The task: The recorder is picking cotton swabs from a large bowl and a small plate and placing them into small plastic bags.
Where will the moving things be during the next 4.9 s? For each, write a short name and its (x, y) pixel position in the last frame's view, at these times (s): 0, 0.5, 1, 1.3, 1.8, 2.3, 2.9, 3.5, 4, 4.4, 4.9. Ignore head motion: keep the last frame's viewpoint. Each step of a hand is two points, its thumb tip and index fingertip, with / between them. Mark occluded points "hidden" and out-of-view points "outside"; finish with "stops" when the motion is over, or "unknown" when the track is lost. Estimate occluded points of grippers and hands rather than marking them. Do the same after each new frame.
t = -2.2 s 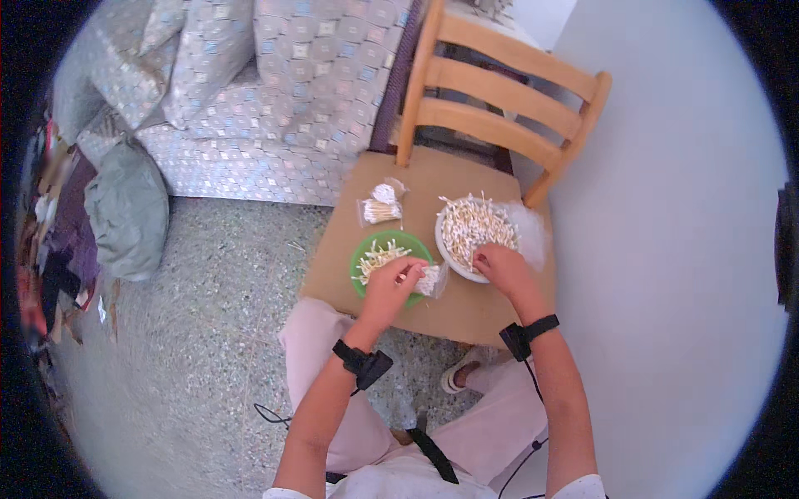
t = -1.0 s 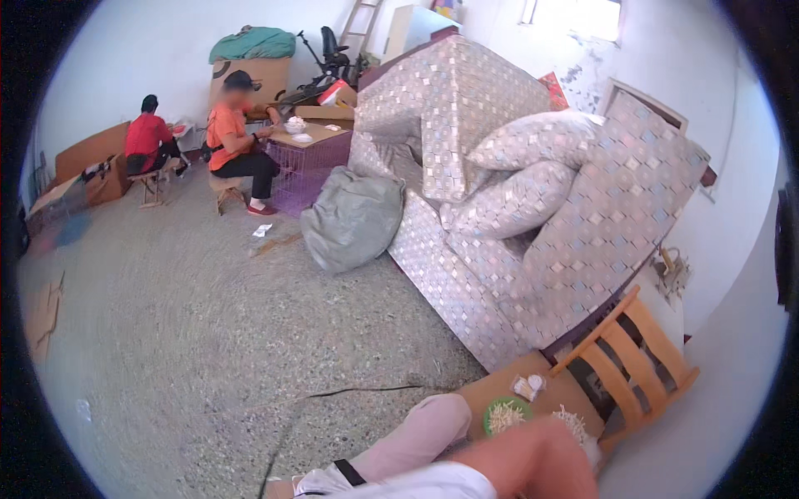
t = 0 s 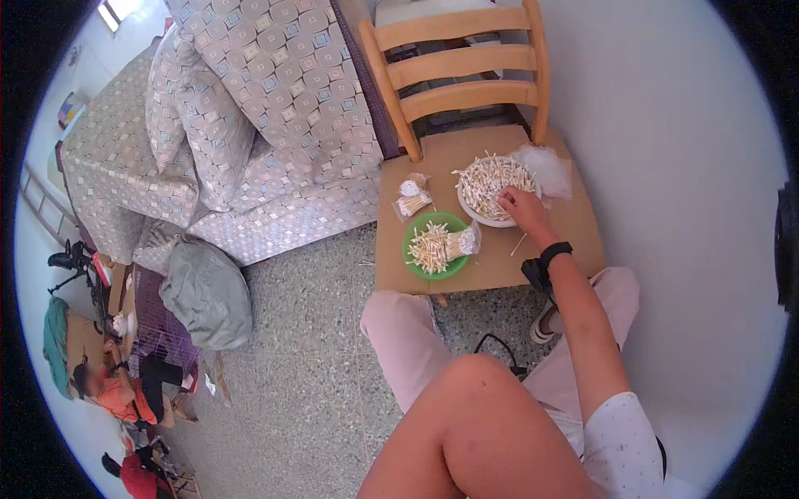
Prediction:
wooden cotton swab: (518, 245) (518, 245) (515, 261) (512, 247) hidden hidden (489, 231) (470, 238) (474, 227) (482, 225) (477, 247)
left hand: (533, 494)/(558, 495) (546, 449)/(576, 453) (453, 227)/(469, 235) (437, 219)/(447, 228) (417, 224)/(433, 225) (464, 233)/(471, 234) (485, 250)/(482, 246) (454, 236)/(453, 234) (459, 235)/(459, 228) (465, 241)/(463, 226) (468, 267)/(467, 223)
right hand: (501, 202)/(504, 200) (520, 191)/(523, 187) (518, 262)/(517, 256) (514, 253)/(514, 249) (513, 205)/(512, 201) (508, 207)/(510, 201) (491, 231)/(489, 226) (479, 249)/(479, 244) (490, 231)/(485, 226) (498, 220)/(489, 217) (483, 237)/(480, 228)

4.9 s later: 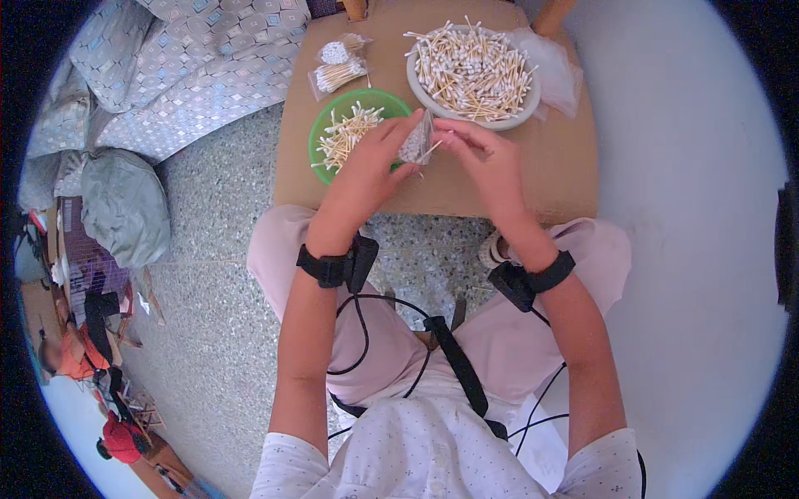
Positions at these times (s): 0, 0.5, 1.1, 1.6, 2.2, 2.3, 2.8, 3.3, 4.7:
wooden cotton swab: (432, 148) (429, 141) (432, 134) (432, 130) (428, 132) hidden hidden hidden hidden
right hand: (445, 137)/(441, 122) (438, 140)/(445, 134) (445, 134)/(448, 130) (446, 131)/(448, 125) (437, 138)/(440, 132) (434, 142)/(438, 134) (427, 156)/(424, 141) (435, 164)/(425, 142) (475, 115)/(479, 109)

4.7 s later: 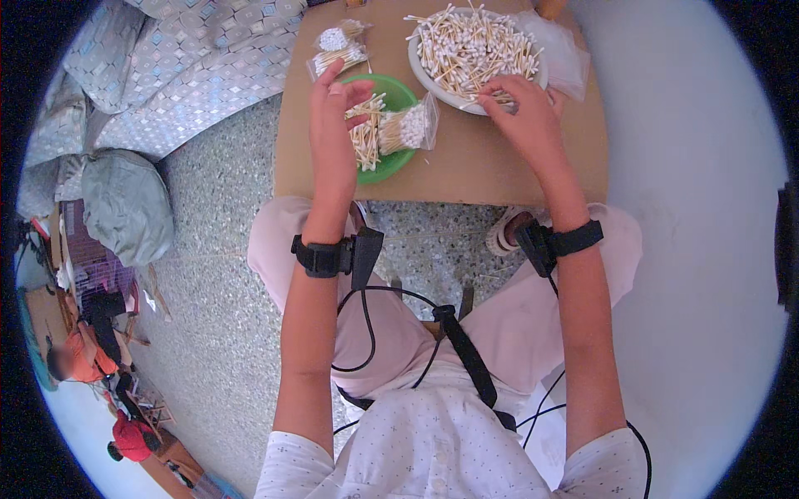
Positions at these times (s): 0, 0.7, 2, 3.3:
wooden cotton swab: hidden (495, 80) (440, 100) (432, 117)
left hand: (334, 84)/(339, 65) (381, 92)/(376, 69) (417, 114)/(412, 109) (430, 155)/(412, 107)
right hand: (482, 102)/(487, 95) (485, 86)/(490, 76) (457, 103)/(443, 94) (443, 116)/(447, 112)

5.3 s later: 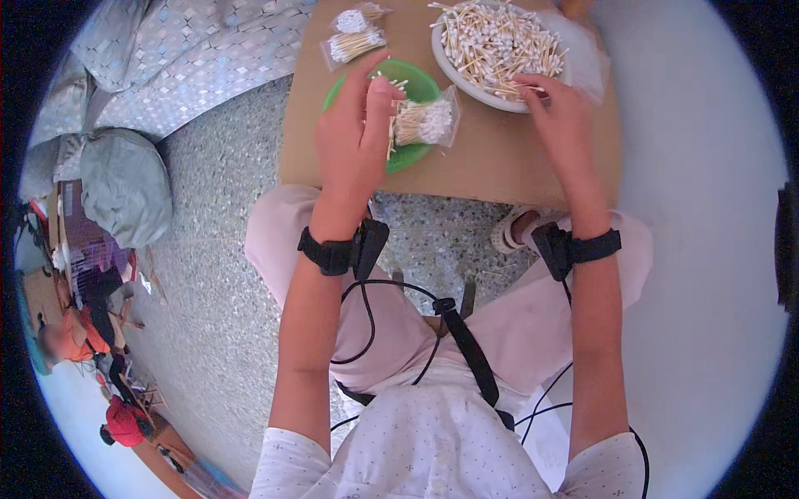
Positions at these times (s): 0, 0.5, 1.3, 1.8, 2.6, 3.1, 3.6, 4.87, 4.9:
clear plastic bag of cotton swabs: (424, 122) (424, 122) (424, 122) (424, 122) (434, 122) (433, 123) (428, 120) (462, 82) (465, 82)
wooden cotton swab: hidden (543, 79) (443, 110) (456, 102) (465, 107) (456, 110) hidden hidden hidden
left hand: (385, 84)/(386, 59) (422, 98)/(414, 73) (434, 110)/(421, 105) (436, 109)/(435, 105) (435, 157)/(432, 91) (429, 152)/(433, 98) (428, 148)/(431, 100) (443, 104)/(433, 82) (443, 105)/(433, 83)
right hand: (516, 93)/(514, 85) (522, 80)/(519, 58) (465, 120)/(462, 112) (474, 101)/(470, 103) (479, 99)/(479, 84) (461, 112)/(464, 104) (439, 141)/(436, 130) (461, 115)/(465, 79) (461, 113)/(466, 79)

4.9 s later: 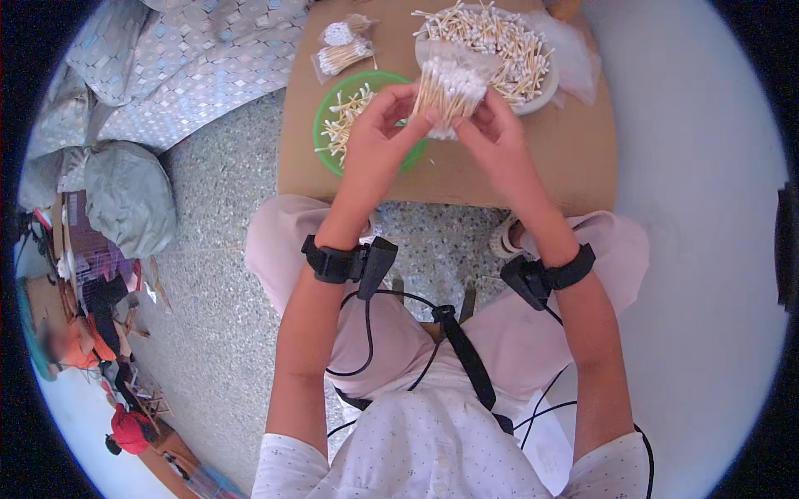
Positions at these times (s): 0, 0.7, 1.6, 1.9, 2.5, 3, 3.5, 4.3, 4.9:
clear plastic bag of cotton swabs: (449, 91) (427, 111) (424, 120) (420, 100) (461, 93) (455, 107) (455, 111) (459, 116) (452, 121)
left hand: (432, 114)/(423, 92) (427, 121)/(418, 89) (433, 122)/(419, 85) (407, 94)/(382, 62) (407, 101)/(419, 91) (419, 105)/(419, 102) (430, 119)/(421, 107) (428, 120)/(426, 112) (438, 127)/(416, 121)
right hand: (451, 121)/(455, 86) (431, 153)/(441, 100) (436, 152)/(446, 98) (438, 124)/(447, 89) (487, 92)/(486, 66) (472, 107)/(490, 61) (481, 123)/(491, 59) (487, 105)/(483, 63) (480, 112)/(482, 72)

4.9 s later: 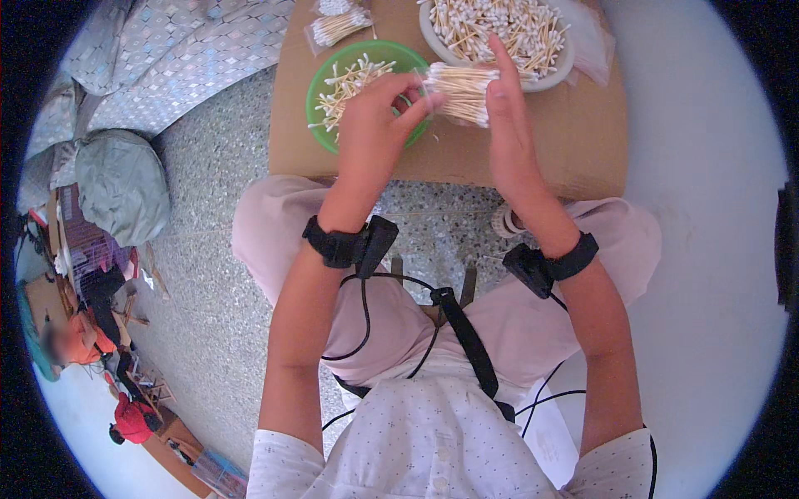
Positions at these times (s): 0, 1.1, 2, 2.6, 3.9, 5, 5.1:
clear plastic bag of cotton swabs: (458, 94) (467, 86) (470, 91) (474, 90) (471, 109) (477, 95) (468, 89)
left hand: (442, 99)/(419, 93) (439, 86)/(429, 89) (437, 89)/(432, 82) (436, 81)/(439, 66) (447, 115)/(445, 97) (459, 97)/(420, 43) (462, 97)/(421, 43)
right hand: (490, 84)/(491, 43) (511, 73)/(493, 45) (519, 72)/(500, 41) (511, 81)/(499, 46) (528, 83)/(492, 42) (507, 83)/(495, 58) (491, 88)/(489, 59)

